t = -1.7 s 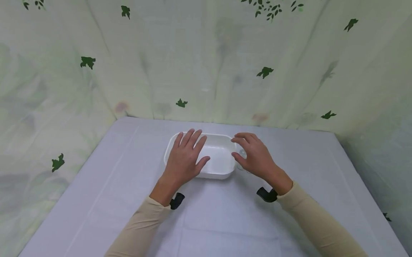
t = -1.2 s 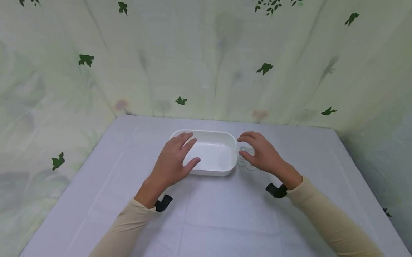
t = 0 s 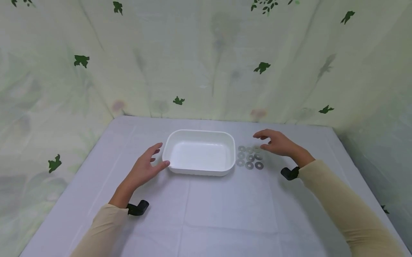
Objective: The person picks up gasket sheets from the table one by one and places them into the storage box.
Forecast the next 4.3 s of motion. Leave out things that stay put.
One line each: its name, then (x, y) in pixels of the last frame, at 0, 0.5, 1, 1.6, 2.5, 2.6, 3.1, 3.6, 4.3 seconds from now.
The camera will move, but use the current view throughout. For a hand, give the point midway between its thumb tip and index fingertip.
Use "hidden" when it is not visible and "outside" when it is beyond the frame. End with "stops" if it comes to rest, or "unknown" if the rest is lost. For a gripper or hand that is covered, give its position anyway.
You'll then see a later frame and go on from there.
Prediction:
flat metal washer: (257, 148) (257, 148) (257, 148) (257, 148) (259, 148) (259, 148) (259, 149) (261, 140) (243, 126)
right hand: (251, 141) (251, 146) (250, 150) (253, 148) (254, 149) (254, 149) (252, 150) (252, 141) (236, 128)

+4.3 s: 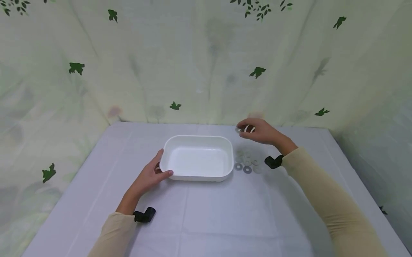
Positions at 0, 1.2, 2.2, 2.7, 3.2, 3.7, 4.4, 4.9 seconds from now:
flat metal washer: (239, 130) (195, 150) (195, 161) stops
right hand: (233, 132) (190, 151) (191, 145) (210, 141) (236, 144) (241, 150) (242, 153) (242, 154)

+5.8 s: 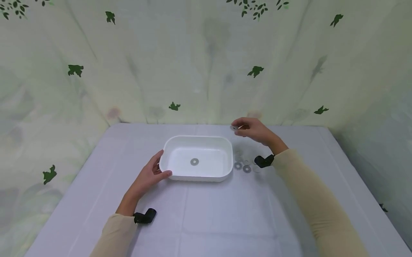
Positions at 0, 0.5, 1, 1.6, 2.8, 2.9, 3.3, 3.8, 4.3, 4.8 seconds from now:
flat metal washer: (234, 128) (212, 136) (208, 137) (204, 144) (203, 159) stops
right hand: (227, 130) (205, 137) (201, 138) (197, 145) (196, 143) (198, 140) (215, 136) (232, 140) (234, 148) (234, 151)

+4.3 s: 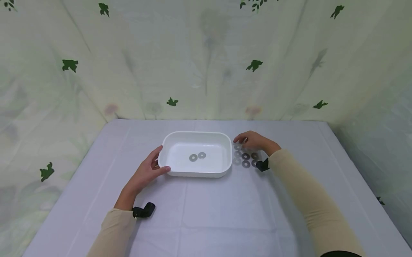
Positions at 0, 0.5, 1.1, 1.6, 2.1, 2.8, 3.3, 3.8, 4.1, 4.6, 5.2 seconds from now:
flat metal washer: (238, 147) (238, 147) (239, 145) (239, 146) (239, 146) (240, 147) (241, 140) (231, 129) (220, 136) (206, 149) (203, 154)
right hand: (233, 144) (233, 147) (234, 146) (232, 147) (233, 145) (234, 148) (235, 141) (225, 130) (213, 138) (200, 151) (197, 155)

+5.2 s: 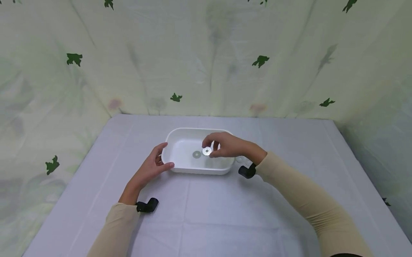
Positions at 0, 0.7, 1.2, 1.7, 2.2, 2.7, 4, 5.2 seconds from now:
flat metal washer: (207, 151) (214, 152) (214, 157) stops
flat metal washer: (259, 153) (259, 153) (259, 153) (259, 153) (259, 153) (259, 153) (259, 151) (230, 137)
right hand: (201, 152) (208, 145) (234, 139) (252, 149) (253, 154) (253, 153) (253, 152) (224, 138)

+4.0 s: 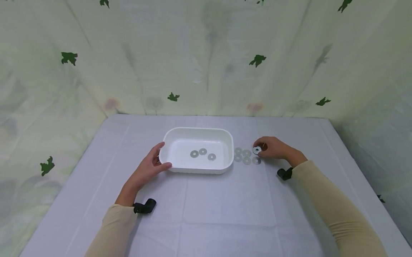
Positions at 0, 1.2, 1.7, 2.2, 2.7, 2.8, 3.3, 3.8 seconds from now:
flat metal washer: (257, 150) (228, 136) (209, 136) (193, 147) (200, 148) (200, 149) (201, 150) (199, 159)
right hand: (251, 151) (221, 137) (203, 138) (186, 148) (193, 150) (194, 150) (194, 151) (205, 145)

